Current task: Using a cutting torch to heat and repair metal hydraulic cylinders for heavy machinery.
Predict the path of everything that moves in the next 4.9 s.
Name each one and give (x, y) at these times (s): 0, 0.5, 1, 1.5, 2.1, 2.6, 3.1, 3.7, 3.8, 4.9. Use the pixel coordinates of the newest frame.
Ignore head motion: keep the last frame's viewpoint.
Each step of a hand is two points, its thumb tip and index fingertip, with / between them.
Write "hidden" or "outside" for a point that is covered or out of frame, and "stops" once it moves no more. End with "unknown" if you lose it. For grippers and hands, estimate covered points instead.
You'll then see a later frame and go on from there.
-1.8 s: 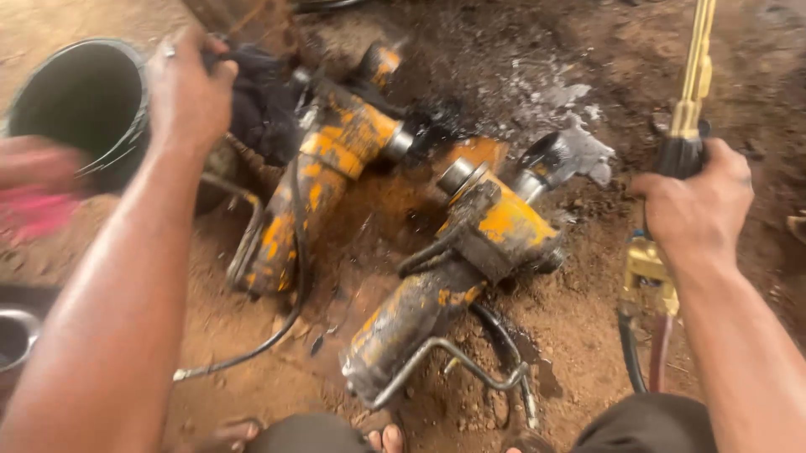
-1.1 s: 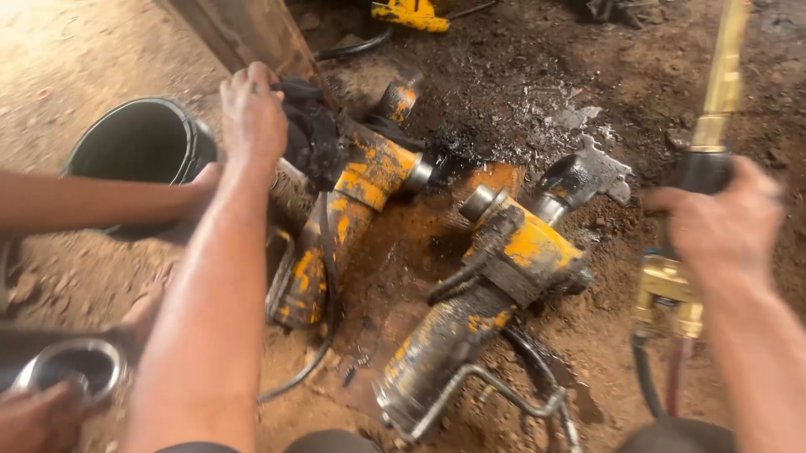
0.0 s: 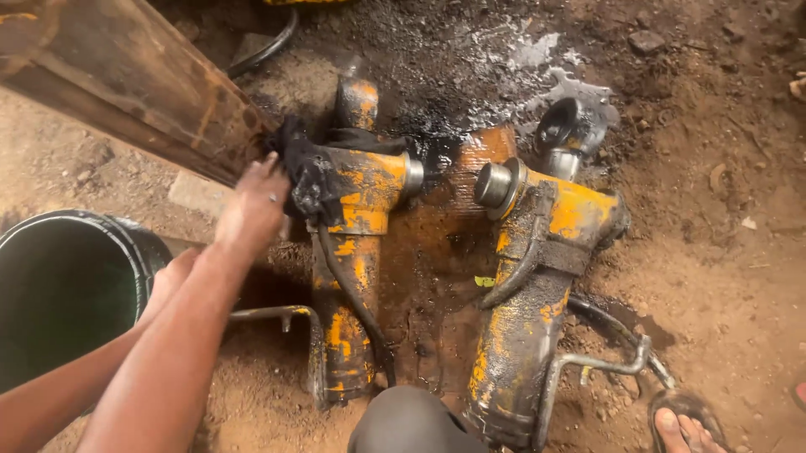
brass cutting torch with black grip: hidden hidden outside (768, 227) outside outside (803, 171) (733, 205) (724, 213) (727, 243)
black rag: (309, 174) (316, 165) (337, 233) (436, 338) (431, 327) (431, 327) (454, 318) (516, 268) (520, 277) (489, 302)
worn yellow hydraulic cylinder: (350, 245) (350, 245) (350, 245) (350, 245) (350, 245) (350, 245) (350, 245) (350, 245) (350, 245) (405, 250)
left hand: (270, 208)/(277, 186) (281, 163)/(290, 118) (305, 237)/(311, 207) (437, 305)/(438, 279) (503, 237)/(444, 202) (458, 223)/(420, 151) (440, 317)/(432, 320) (523, 271)/(512, 233) (536, 255)/(522, 228) (426, 337)/(401, 296)

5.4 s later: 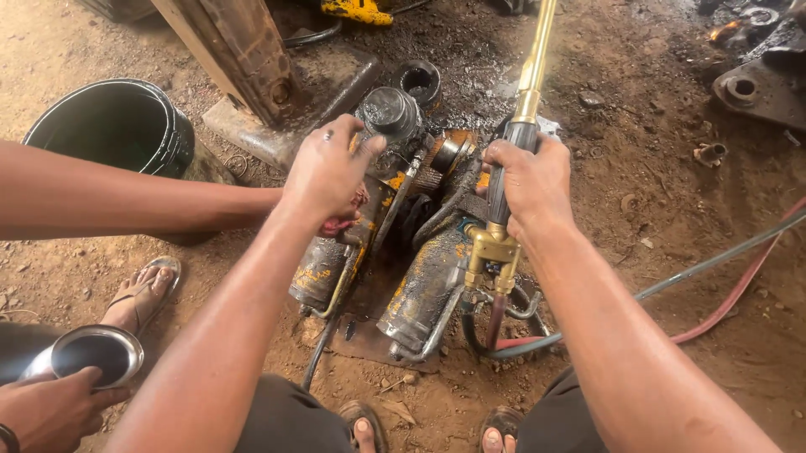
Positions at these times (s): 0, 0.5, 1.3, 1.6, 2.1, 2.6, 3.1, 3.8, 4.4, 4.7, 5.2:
brass cutting torch with black grip: (521, 132) (489, 178) (430, 220) (446, 216) (435, 239) (435, 264) (434, 267) (426, 256) (341, 224) (294, 222) (281, 216)
worn yellow hydraulic cylinder: (356, 195) (353, 176) (315, 180) stops
left hand: (391, 147)/(361, 135) (414, 184)/(398, 165) (435, 160)/(446, 158) (440, 163)/(444, 151) (444, 169)/(442, 186) (442, 209)/(432, 222) (437, 215)/(430, 220) (424, 198)/(415, 202) (341, 177)/(338, 185) (299, 188)/(296, 193) (277, 189)/(279, 186)
right hand: (487, 149)/(500, 146) (463, 196)/(467, 186) (415, 238)/(412, 231) (426, 231)/(423, 222) (417, 258)/(422, 251) (419, 295)/(426, 280) (410, 299)/(419, 285) (404, 279)/(413, 267) (327, 250)/(342, 236) (272, 246)/(310, 228) (258, 242)/(291, 210)

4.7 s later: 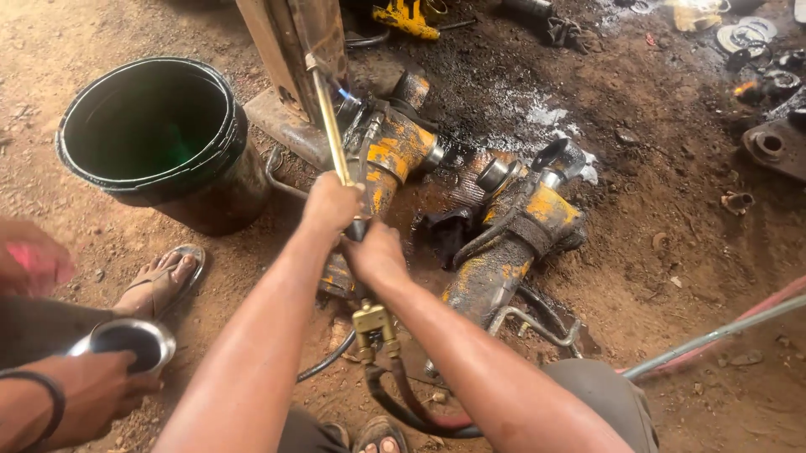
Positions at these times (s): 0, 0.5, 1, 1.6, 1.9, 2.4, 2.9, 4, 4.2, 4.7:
left hand: (362, 187)/(355, 192) (343, 185)/(341, 183) (343, 192)/(342, 188) (345, 193)/(342, 188) stops
right hand: (335, 241)/(368, 228) (321, 236)/(350, 208) (327, 234)/(359, 207) (331, 232)/(362, 207) stops

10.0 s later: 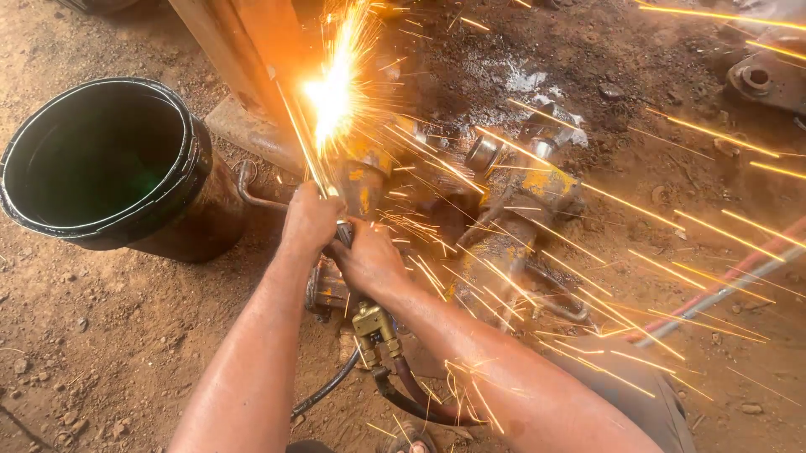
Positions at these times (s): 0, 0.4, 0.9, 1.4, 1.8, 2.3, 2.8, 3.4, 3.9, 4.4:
brass cutting torch with black grip: (341, 224) (341, 225) (340, 226) (339, 226) (346, 229) (369, 205) (343, 223) (325, 218) (265, 212) (315, 200)
red and grey gas hoses: (718, 289) (718, 289) (718, 289) (718, 289) (718, 289) (718, 289) (718, 289) (718, 289) (718, 289) (740, 329)
left hand: (335, 200)/(323, 197) (338, 200)/(330, 198) (338, 203)/(328, 199) (337, 207)/(328, 203) (343, 206)/(336, 201) (373, 178)/(364, 169) (353, 185)/(337, 179) (323, 187)/(318, 182) (277, 174)/(275, 177) (320, 147)/(309, 133)
right hand: (324, 244)/(347, 221) (327, 244)/(353, 223) (326, 244)/(352, 217) (327, 247)/(354, 222) (331, 248)/(360, 224) (355, 239)/(373, 213) (324, 247)/(352, 209) (310, 244)/(338, 206) (277, 255)/(314, 235) (622, 395)/(644, 405)

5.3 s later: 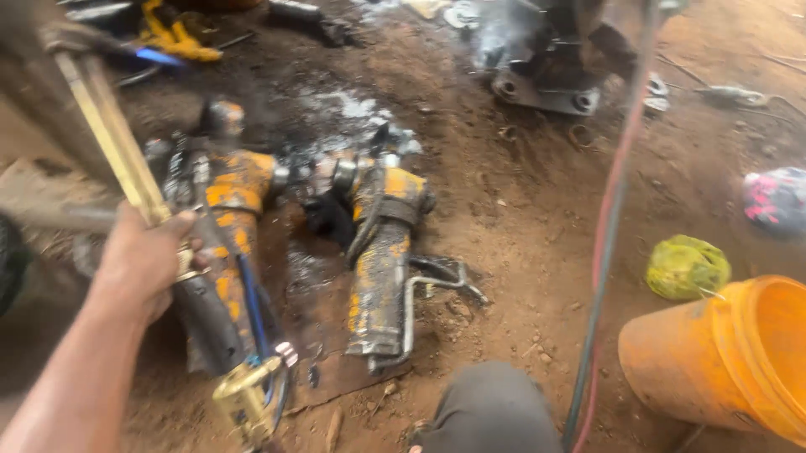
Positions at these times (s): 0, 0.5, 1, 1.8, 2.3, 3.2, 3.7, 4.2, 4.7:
brass cutting torch with black grip: (185, 271) (245, 292) (246, 289) (263, 287) (263, 287) (262, 284) (264, 283) (260, 279) (258, 278)
red and grey gas hoses: (602, 264) (567, 239) stops
left hand: (193, 216)/(178, 212) (248, 239)/(229, 241) (249, 256)/(235, 256) (258, 261)/(255, 260) (259, 260)/(256, 258) (254, 261)/(251, 255) (257, 259)/(253, 255) (258, 250)/(256, 248) (254, 250)/(251, 247)
right hand: (557, 406)/(572, 401) (324, 309)/(340, 258) (233, 350)/(265, 311) (239, 322)/(288, 272) (235, 320)/(287, 272) (233, 316)/(294, 267) (235, 317)/(291, 273) (235, 311)/(274, 264) (233, 313)/(289, 264)

